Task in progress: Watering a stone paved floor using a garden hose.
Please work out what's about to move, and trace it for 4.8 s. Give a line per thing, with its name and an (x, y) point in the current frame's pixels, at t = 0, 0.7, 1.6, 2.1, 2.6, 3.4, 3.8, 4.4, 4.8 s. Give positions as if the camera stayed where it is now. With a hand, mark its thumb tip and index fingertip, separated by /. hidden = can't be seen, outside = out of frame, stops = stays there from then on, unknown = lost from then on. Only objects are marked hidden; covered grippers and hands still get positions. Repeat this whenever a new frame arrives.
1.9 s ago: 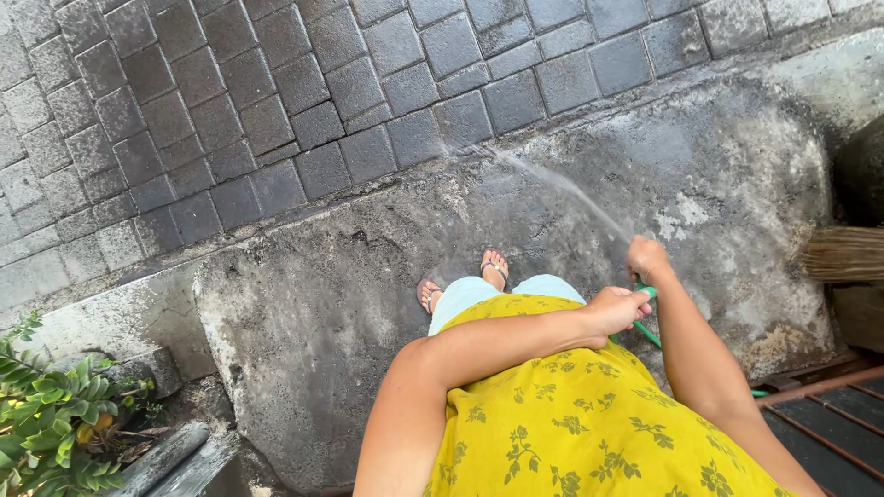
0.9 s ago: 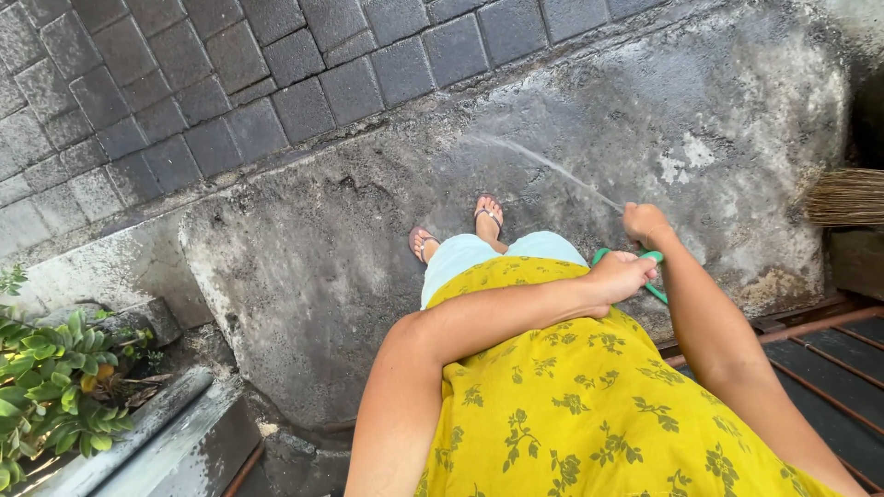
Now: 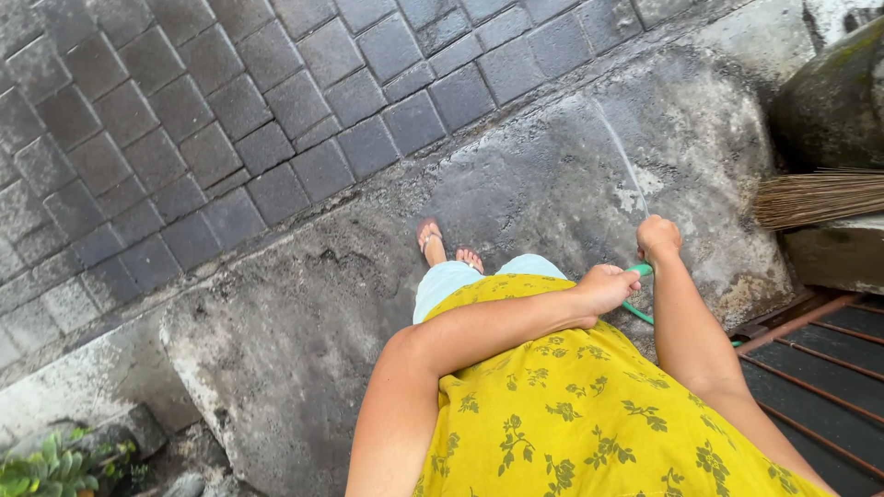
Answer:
green garden hose: (641, 269) (585, 212) (593, 176) (589, 181) stops
left hand: (640, 273)/(638, 289) (578, 218)/(574, 234) (591, 184)/(583, 201) (586, 186)/(577, 203) stops
right hand: (647, 225)/(637, 245) (588, 134)/(574, 152) (607, 81)/(590, 107) (616, 102)/(595, 120) (600, 100)/(585, 119) (613, 102)/(590, 124) (621, 104)/(601, 122) (614, 103)/(596, 120) (607, 104)/(589, 122)

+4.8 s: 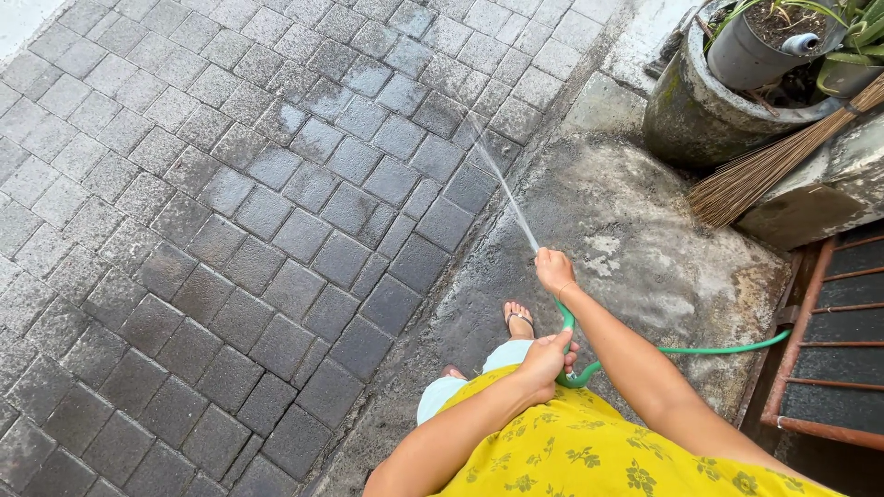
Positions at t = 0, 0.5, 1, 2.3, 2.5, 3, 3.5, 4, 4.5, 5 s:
green garden hose: (568, 320) (570, 322) (567, 317) (568, 320) (570, 319) (574, 320) (576, 323) (588, 336) (625, 321) (706, 277)
left hand: (570, 327)/(575, 346) (573, 328)/(577, 348) (570, 326)/(574, 347) (571, 328)/(575, 348) (570, 329)/(573, 348) (572, 332)/(576, 351) (573, 335)/(575, 354) (578, 347)/(584, 362) (615, 329)/(622, 344) (705, 275)/(710, 290)
right hand: (542, 247)/(537, 264) (526, 263)/(527, 280) (546, 243)/(543, 257) (540, 254)/(536, 273) (554, 253)/(551, 268) (565, 253)/(555, 269) (572, 254)/(562, 268) (591, 268)/(580, 282) (623, 249)/(614, 264) (670, 225)/(668, 240)

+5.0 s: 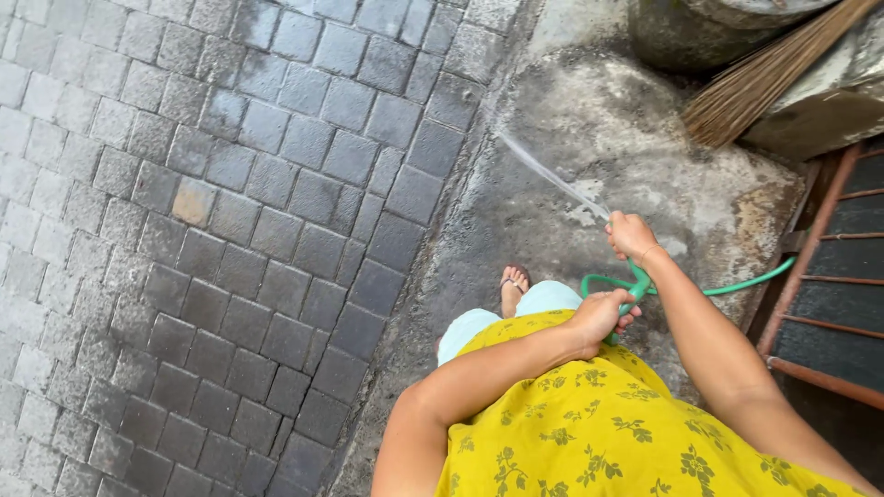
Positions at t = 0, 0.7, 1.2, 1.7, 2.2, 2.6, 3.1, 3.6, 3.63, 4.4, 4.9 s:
green garden hose: (641, 284) (677, 290) (691, 296) (700, 303) (713, 317) (707, 297) (705, 283) stops
left hand: (630, 295)/(636, 311) (673, 298)/(676, 313) (684, 301)/(685, 317) (694, 306)/(692, 322) (706, 319)/(702, 335) (704, 307)/(699, 327) (703, 295)/(702, 317) (707, 289)/(703, 319) (706, 288)/(702, 319) (701, 288)/(693, 318) (701, 291)/(693, 321)
right hand: (611, 215)/(609, 233) (675, 218)/(661, 233) (685, 231)/(674, 259) (721, 245)/(697, 270) (711, 245)/(695, 269) (700, 208)/(689, 222) (694, 188)/(679, 209) (697, 175)/(683, 195) (695, 174)/(682, 194) (683, 180)/(675, 199) (699, 187)/(687, 206)

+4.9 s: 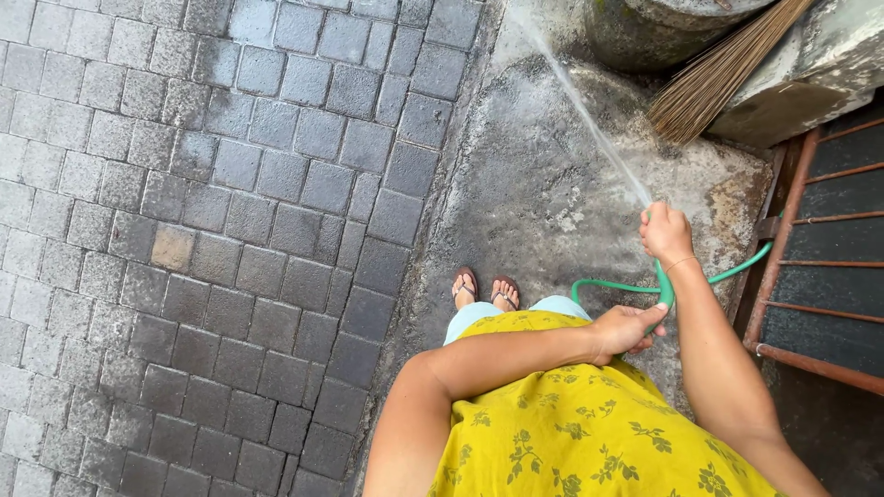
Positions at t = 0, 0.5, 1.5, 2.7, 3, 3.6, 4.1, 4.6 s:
green garden hose: (666, 293) (667, 293) (677, 298) (690, 298) stops
left hand: (666, 306)/(662, 336) (667, 306)/(660, 335) (673, 309)/(666, 336) (678, 310)/(669, 337) stops
right hand: (655, 204)/(646, 223) (667, 209)/(655, 225) (690, 222)/(671, 239) (732, 228)/(711, 238) (739, 230)/(719, 241) (739, 225)/(716, 235) (734, 220)/(712, 231) (732, 221)/(712, 232)

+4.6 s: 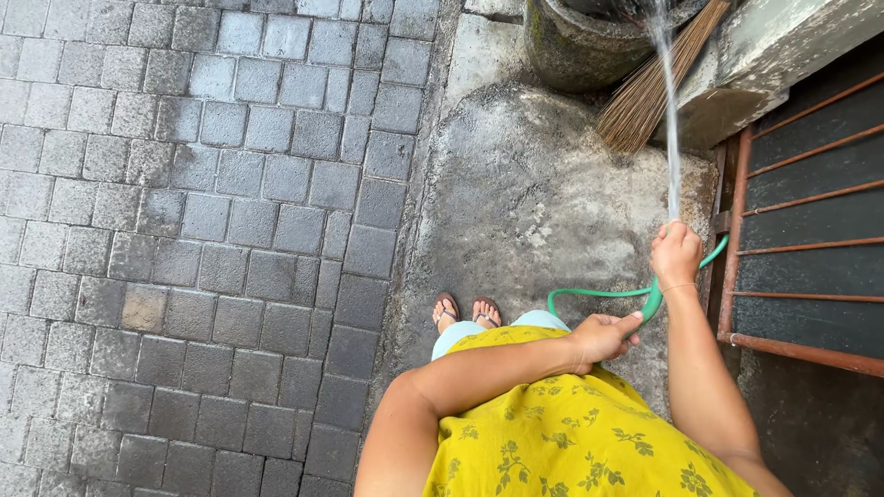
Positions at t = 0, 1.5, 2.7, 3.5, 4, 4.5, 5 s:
green garden hose: (653, 300) (672, 312) (688, 321) (688, 317) (689, 311) (688, 292) (614, 245)
left hand: (642, 314)/(637, 343) (654, 330)/(644, 357) (667, 332)/(653, 357) (670, 324)/(655, 351) (674, 318)/(659, 344) (667, 307)/(649, 333) (600, 259)/(581, 283)
right hand: (676, 221)/(660, 233) (728, 233)/(711, 248) (725, 251)/(706, 262) (713, 244)/(697, 257) (715, 237)/(699, 251) (733, 210)/(715, 222) (676, 157)/(657, 167)

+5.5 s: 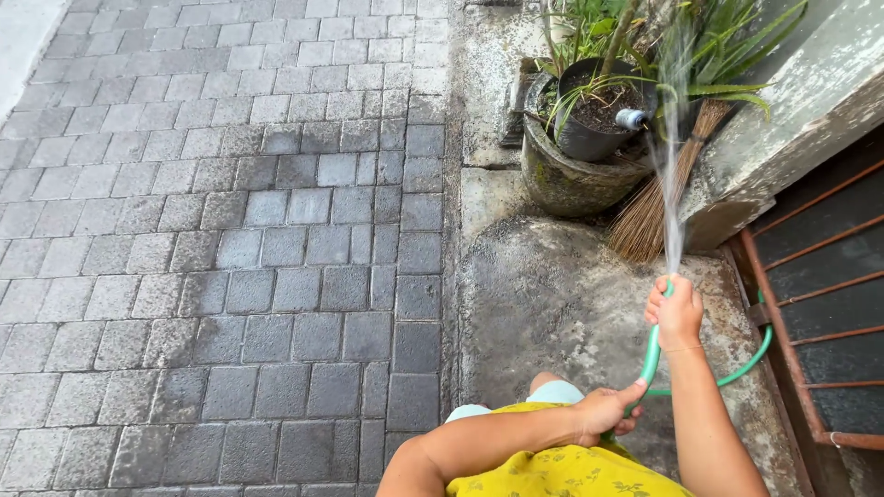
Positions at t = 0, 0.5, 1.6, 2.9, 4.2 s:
green garden hose: (651, 362) (634, 364) (639, 379) (619, 379) (612, 380)
left hand: (648, 380)/(635, 414) (639, 383)/(621, 408) (640, 395)/(621, 422) (630, 389)/(621, 418) (629, 386)/(621, 418)
right hand: (674, 272)/(663, 288) (661, 281)/(650, 295) (672, 305)/(660, 315) (606, 307)/(597, 322) (566, 314)/(567, 325)

